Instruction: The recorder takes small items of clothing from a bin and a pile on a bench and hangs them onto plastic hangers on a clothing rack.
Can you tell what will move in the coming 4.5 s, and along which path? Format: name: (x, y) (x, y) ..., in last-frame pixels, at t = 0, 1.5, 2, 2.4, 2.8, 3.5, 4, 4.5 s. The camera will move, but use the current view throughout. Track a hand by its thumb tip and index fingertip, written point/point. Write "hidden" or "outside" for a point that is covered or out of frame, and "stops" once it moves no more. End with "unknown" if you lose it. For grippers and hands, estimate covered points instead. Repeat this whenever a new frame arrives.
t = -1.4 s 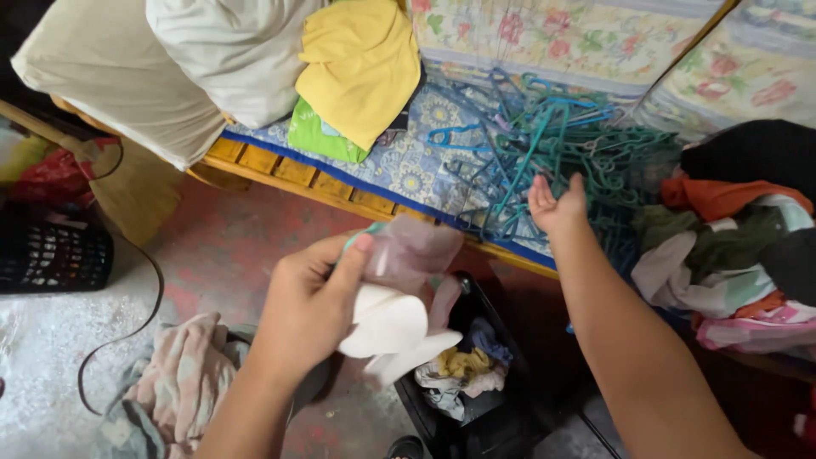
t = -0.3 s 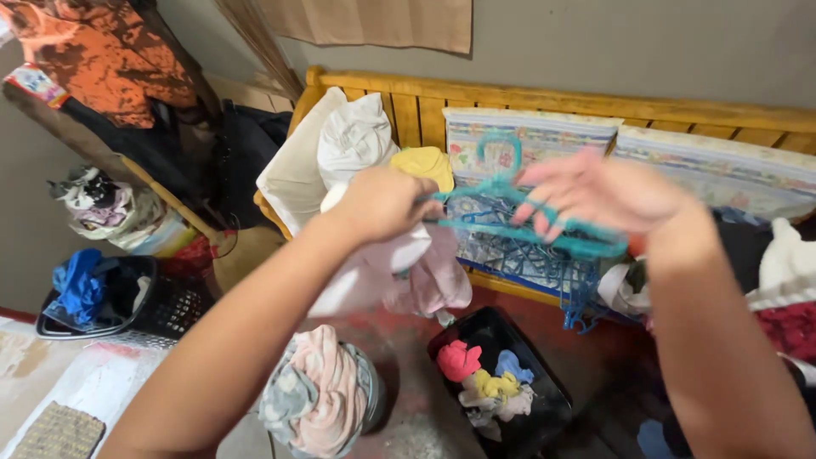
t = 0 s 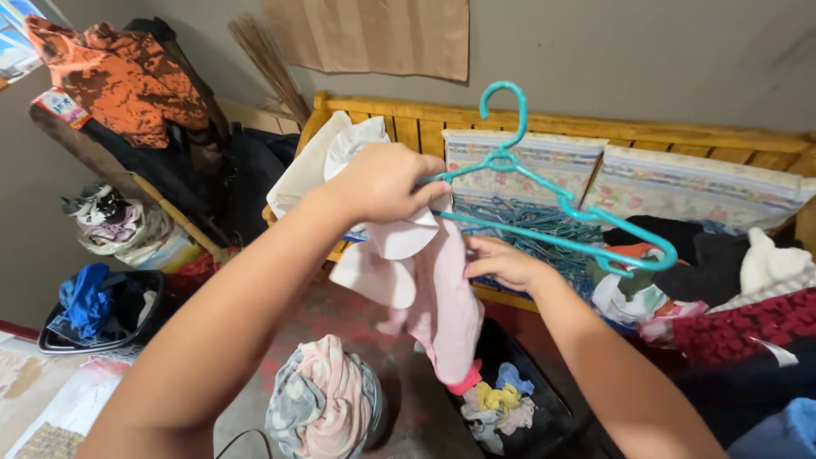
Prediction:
pale pink baby shirt with teal trim: (440, 300) outside hidden hidden hidden hidden hidden hidden
white padded bra: (389, 255) (686, 190) outside outside outside outside outside outside
teal plastic hanger: (516, 191) outside outside hidden hidden hidden hidden hidden
left hand: (445, 190)/(444, 177) (773, 75)/(722, 77) outside outside outside outside outside outside
right hand: (466, 272)/(443, 246) outside unknown

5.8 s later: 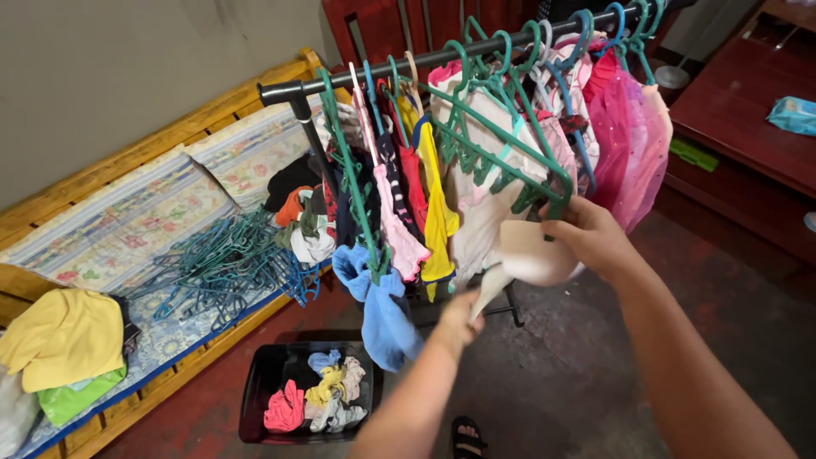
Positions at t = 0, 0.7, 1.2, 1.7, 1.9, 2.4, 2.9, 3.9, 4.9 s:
pale pink baby shirt with teal trim: (491, 179) (491, 179) (491, 179) (491, 179) (491, 179) (491, 179) (491, 179) (507, 167) (512, 174)
white padded bra: (523, 259) (482, 253) (491, 237) (505, 237) (506, 234) (485, 243) (471, 244) (436, 247) (436, 247)
green hanger with clips: (491, 143) (485, 132) (481, 136) (493, 140) (496, 138) (476, 136) (430, 157) stops
left hand: (481, 290)/(478, 290) (468, 228)/(466, 219) (466, 215)/(475, 209) (486, 212)/(488, 214) (491, 206)/(489, 207) (471, 200)/(476, 201) (472, 181)/(474, 154) (427, 269)/(425, 248) (471, 316)/(471, 302)
right hand: (546, 227)/(542, 213) (491, 184)/(510, 157) (504, 200)/(505, 171) (526, 196)/(518, 172) (527, 198)/(519, 170) (492, 197)/(481, 174) (459, 171)/(464, 152) (461, 257)/(461, 241) (475, 292)/(477, 286)

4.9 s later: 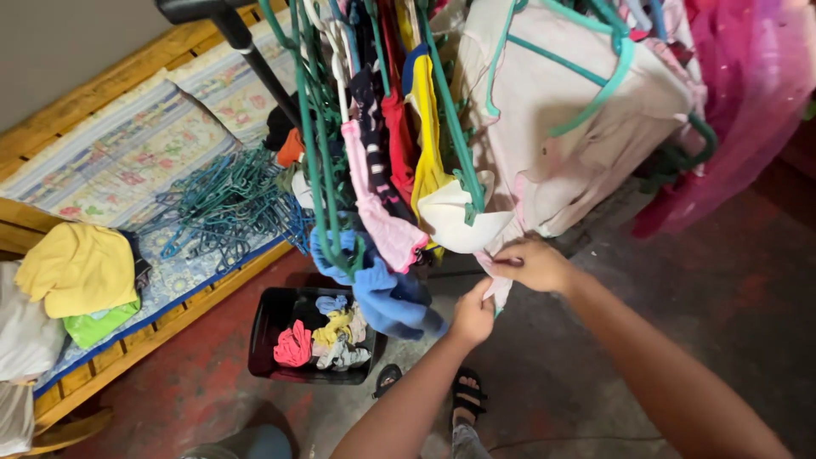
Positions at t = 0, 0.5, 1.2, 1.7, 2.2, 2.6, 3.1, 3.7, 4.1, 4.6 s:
pale pink baby shirt with teal trim: (567, 134) (570, 128) (566, 110) (572, 106) (592, 111) (575, 114) (542, 158) (570, 169) (568, 171) (571, 133)
teal plastic hanger: (567, 26) (567, 26) (567, 26) (567, 26) (567, 26) (567, 26) (567, 26) (616, 18) (596, 18) (595, 8)
left hand: (489, 294)/(491, 278) (491, 290)/(499, 274) (443, 321)/(446, 312) (532, 257)/(511, 233) (522, 218)/(512, 216) (490, 257)/(482, 253) (442, 288)/(441, 288) (542, 122)/(536, 128) (490, 20)/(481, 14) outside
right hand: (497, 271)/(500, 262) (513, 266)/(513, 261) (523, 211)/(521, 208) (538, 167)/(538, 166) (535, 158)/(538, 147) (549, 135)/(553, 124) (573, 89)/(584, 73) (620, 76)/(642, 60) (617, 86)/(636, 79) (630, 93)/(641, 101)

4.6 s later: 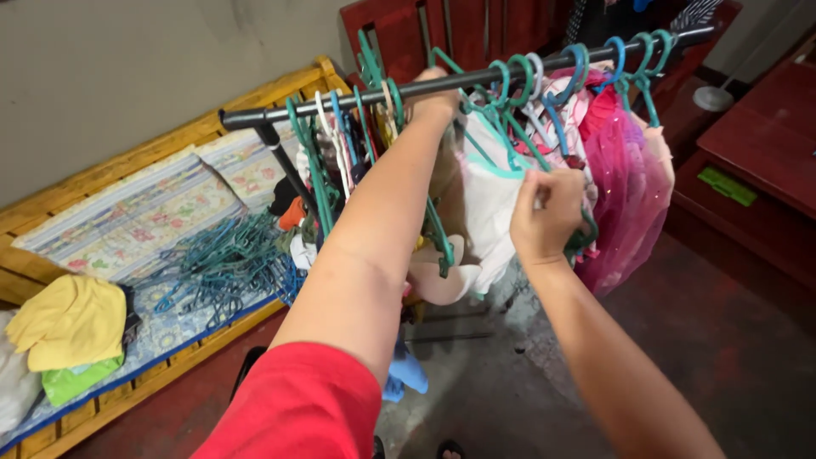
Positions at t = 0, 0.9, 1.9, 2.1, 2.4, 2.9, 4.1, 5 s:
coral pink underwear: (267, 405) (267, 405) (259, 399) (263, 424) (218, 407) (171, 346) (97, 292) outside
teal plastic hanger: hidden hidden hidden hidden hidden hidden (241, 203) outside
left hand: (457, 88)/(452, 86) (74, 393)/(86, 385) (254, 432)/(260, 427) (235, 431)/(244, 420) (210, 412)/(206, 402) (151, 404)/(131, 402) (84, 314)/(85, 289) outside
right hand: (525, 177)/(532, 183) (188, 387)/(189, 384) (276, 401)/(271, 403) (285, 407)/(282, 416) (239, 405)/(238, 393) (194, 310)/(188, 308) (245, 210)/(250, 211) outside

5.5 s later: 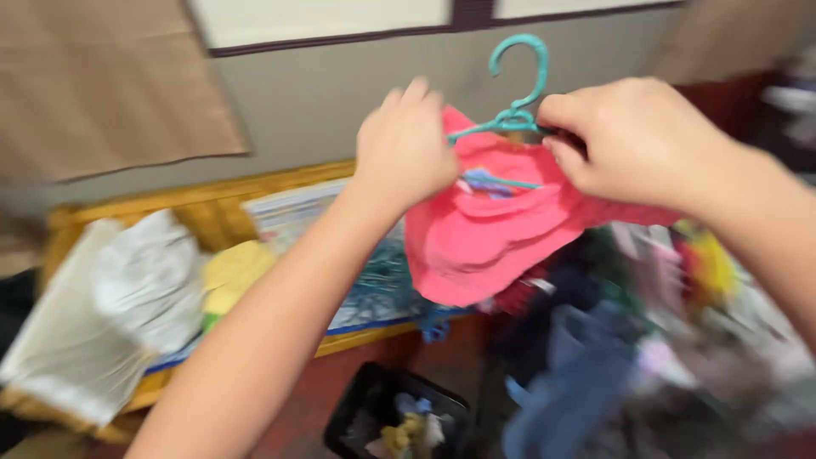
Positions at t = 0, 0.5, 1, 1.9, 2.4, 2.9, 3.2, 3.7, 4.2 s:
coral pink underwear: (497, 223) (673, 285) (792, 326) (766, 305) hidden hidden hidden hidden hidden
teal plastic hanger: (513, 128) (685, 183) (810, 224) hidden hidden hidden hidden hidden hidden
yellow small garment: (405, 436) (405, 436) (405, 436) (405, 436) (405, 436) (409, 406) (408, 415) (347, 420) (365, 432)
left hand: (442, 153)/(434, 128) (759, 228)/(776, 214) (701, 276)/(719, 261) (513, 258)/(516, 253) (371, 391)/(375, 389) (388, 426)/(389, 419) (417, 429)/(404, 415) (355, 420)/(347, 414) (353, 424)/(339, 421)

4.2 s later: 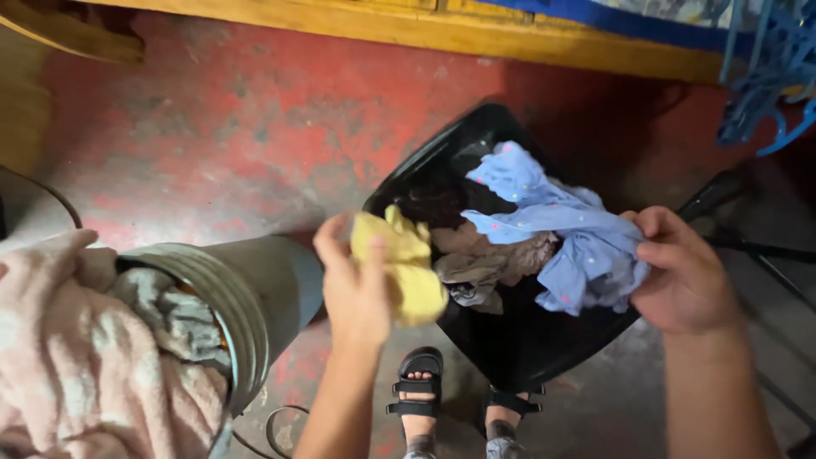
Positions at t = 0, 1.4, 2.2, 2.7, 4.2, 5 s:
yellow small garment: (398, 265) (281, 209) (338, 237) (325, 232) hidden hidden
dark striped small pants: hidden (351, 207) (373, 244) (353, 225) hidden hidden
pale pink baby pants: (504, 252) (504, 252) (504, 252) (459, 197) hidden hidden
black cloth: hidden (469, 162) (491, 228) hidden hidden hidden
left hand: (371, 243)/(339, 216) (265, 257)/(259, 226) (304, 221)/(284, 205) (281, 222)/(256, 202) unknown
right hand: (646, 244)/(647, 235) (483, 204)/(481, 195) (544, 213)/(543, 214) (465, 215)/(467, 209) unknown

